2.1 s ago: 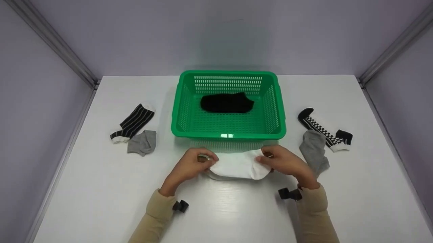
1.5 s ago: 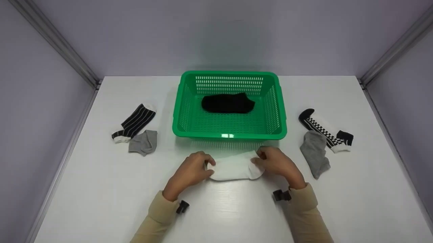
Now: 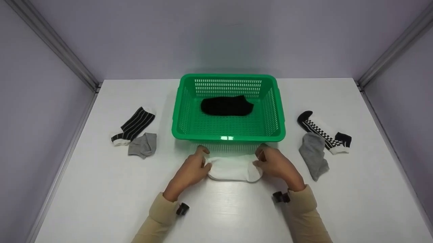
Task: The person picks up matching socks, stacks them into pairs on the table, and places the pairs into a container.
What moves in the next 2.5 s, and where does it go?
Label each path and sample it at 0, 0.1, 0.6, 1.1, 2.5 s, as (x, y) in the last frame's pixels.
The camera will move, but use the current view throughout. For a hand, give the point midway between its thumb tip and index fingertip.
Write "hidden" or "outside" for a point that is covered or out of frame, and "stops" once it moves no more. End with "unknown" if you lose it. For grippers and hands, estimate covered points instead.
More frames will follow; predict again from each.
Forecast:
pair of white socks: (234, 169) (234, 169) (233, 169) (235, 171) (234, 122)
left hand: (211, 157) (212, 157) (214, 164) (217, 166) (213, 119)
right hand: (255, 158) (254, 156) (254, 161) (251, 161) (257, 113)

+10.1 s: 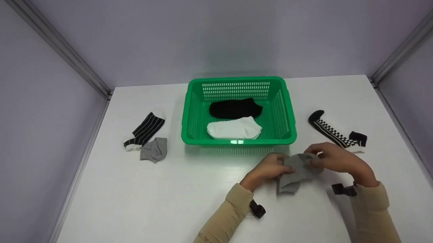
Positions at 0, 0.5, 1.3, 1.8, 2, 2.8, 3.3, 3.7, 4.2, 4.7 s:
gray sock: (298, 171) (261, 175) (251, 172) (247, 178) (245, 176) (246, 176) (245, 175) (245, 175) (247, 175) (249, 175)
left hand: (292, 165) (256, 174) (238, 168) (228, 166) (225, 165) (232, 171) (230, 177) (223, 175) (225, 177) (222, 170)
right hand: (304, 159) (274, 170) (270, 172) (268, 176) (268, 173) (262, 174) (267, 176) (265, 178) (272, 175) (272, 175)

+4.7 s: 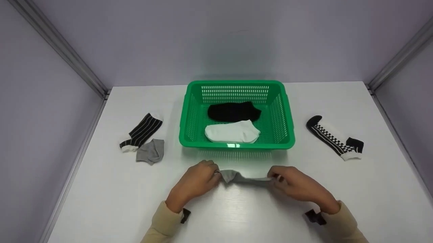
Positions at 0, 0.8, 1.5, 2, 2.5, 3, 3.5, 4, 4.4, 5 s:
gray sock: (246, 180) (242, 177) (239, 181) (240, 180) (235, 174) (244, 175) (245, 173) (248, 176) (253, 175) (248, 168)
left hand: (219, 173) (213, 180) (220, 175) (219, 174) (229, 161) (240, 165) (240, 163) (237, 177) (234, 182) (222, 160)
right hand: (270, 180) (264, 168) (256, 179) (260, 177) (246, 172) (241, 165) (248, 164) (255, 160) (264, 154) (267, 159)

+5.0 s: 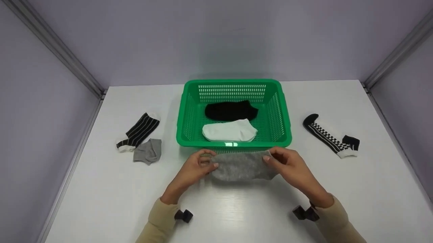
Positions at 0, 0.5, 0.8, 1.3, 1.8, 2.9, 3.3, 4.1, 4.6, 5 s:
gray sock: (244, 167) (240, 177) (238, 178) (235, 178) (236, 180) (250, 180) stops
gray sock: (148, 151) (148, 151) (148, 151) (148, 151) (148, 151) (148, 151) (148, 151) (155, 152) (156, 155) (157, 160)
left hand: (219, 159) (217, 170) (215, 170) (219, 167) (224, 176) (187, 156) (147, 148) (148, 148) (155, 152) (157, 157)
right hand: (264, 158) (261, 167) (258, 164) (256, 172) (253, 177) (203, 164) (181, 170) (169, 145) (168, 150) (167, 155)

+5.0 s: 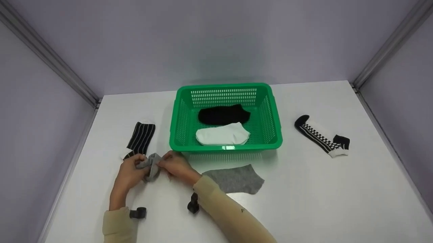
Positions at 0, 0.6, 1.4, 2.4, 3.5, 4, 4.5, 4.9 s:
gray sock: (151, 166) (171, 172) (223, 178) (224, 178) (232, 176) stops
left hand: (152, 163) (172, 169) (221, 174) (225, 170) (228, 175) (221, 172) (220, 186) (218, 184)
right hand: (161, 161) (177, 167) (229, 168) (231, 178) (248, 167) (248, 170) (247, 166) (245, 167)

